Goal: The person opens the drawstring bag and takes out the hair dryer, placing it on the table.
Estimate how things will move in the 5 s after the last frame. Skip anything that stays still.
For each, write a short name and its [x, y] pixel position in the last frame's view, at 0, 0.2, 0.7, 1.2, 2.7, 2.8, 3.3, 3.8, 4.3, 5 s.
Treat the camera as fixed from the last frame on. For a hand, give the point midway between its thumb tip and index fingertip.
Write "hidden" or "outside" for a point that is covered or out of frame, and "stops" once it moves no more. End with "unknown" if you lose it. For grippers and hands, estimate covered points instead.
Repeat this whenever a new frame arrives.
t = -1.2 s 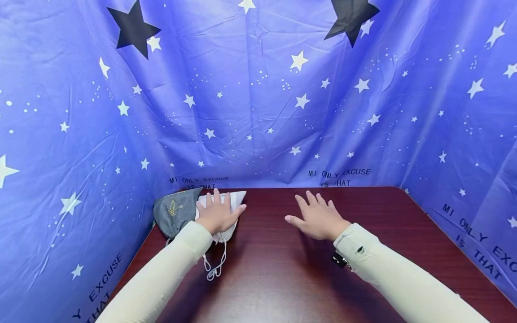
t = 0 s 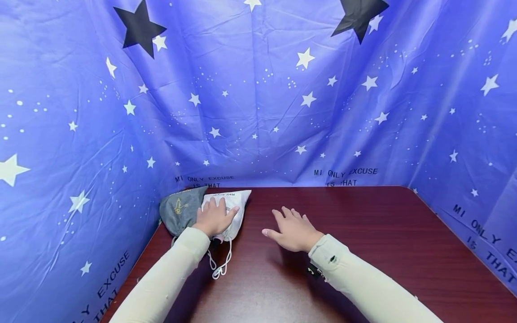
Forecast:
pink hair dryer with black cord: hidden hidden hidden hidden [217, 239] [216, 239] [217, 240] [218, 243] [220, 247] [225, 248]
left hand: [236, 204] [236, 204] [234, 205] [231, 205] [229, 200] stops
right hand: [275, 221] [272, 224] [264, 226] [259, 227] [249, 229] [248, 229] [240, 224] [232, 223] [231, 226] [234, 228]

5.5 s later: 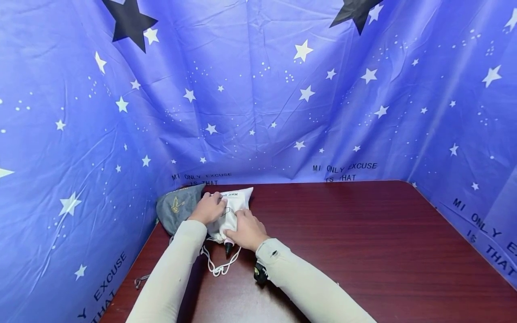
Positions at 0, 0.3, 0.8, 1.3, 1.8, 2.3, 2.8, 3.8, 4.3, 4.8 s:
white drawstring hair dryer bag: [229, 214] [229, 214] [230, 214] [233, 216] [237, 217] [240, 218] [243, 220] [251, 223] [253, 225] [256, 226]
pink hair dryer with black cord: [229, 245] [231, 244] [234, 246] [239, 246] [244, 249] [248, 250] [251, 252] [261, 257] [263, 258] [266, 259]
left hand: [230, 198] [230, 198] [232, 200] [235, 203] [238, 206] [241, 207] [243, 207] [251, 210] [254, 211] [257, 212]
right hand: [236, 223] [237, 223] [241, 224] [245, 225] [249, 228] [253, 229] [256, 231] [265, 236] [267, 237] [271, 237]

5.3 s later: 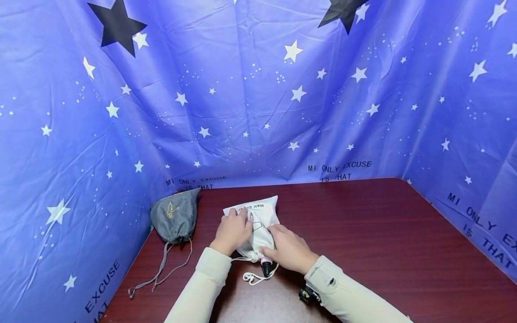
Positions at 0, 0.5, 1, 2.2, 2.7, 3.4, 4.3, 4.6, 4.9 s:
white drawstring hair dryer bag: [255, 228] [260, 229] [264, 229] [270, 231] stops
pink hair dryer with black cord: [267, 263] [271, 265] [275, 266] [279, 269] stops
left hand: [255, 215] [260, 216] [265, 216] [271, 218] [275, 220] [274, 221] [270, 253] [270, 257] [274, 267]
right hand: [270, 240] [275, 241] [279, 242] [285, 247] [289, 249] [289, 246] [298, 257] [298, 261] [297, 266]

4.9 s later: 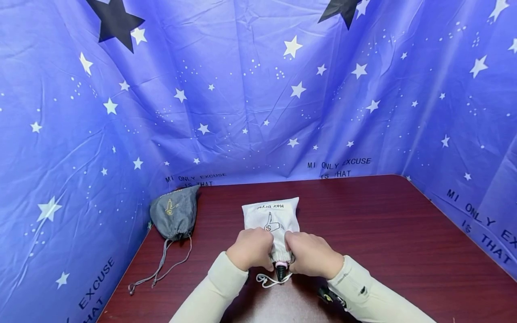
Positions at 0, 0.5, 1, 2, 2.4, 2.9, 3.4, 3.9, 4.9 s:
white drawstring hair dryer bag: [272, 229] [272, 229] [273, 228] [274, 222] [276, 219] [279, 219] stops
pink hair dryer with black cord: [281, 266] [281, 266] [281, 265] [281, 251] [282, 240] [282, 231] [282, 225] stops
left hand: [274, 264] [276, 261] [276, 257] [279, 248] [278, 238] [276, 230] [275, 222] stops
right hand: [297, 262] [295, 259] [293, 257] [294, 243] [296, 233] [297, 226] [300, 220] stops

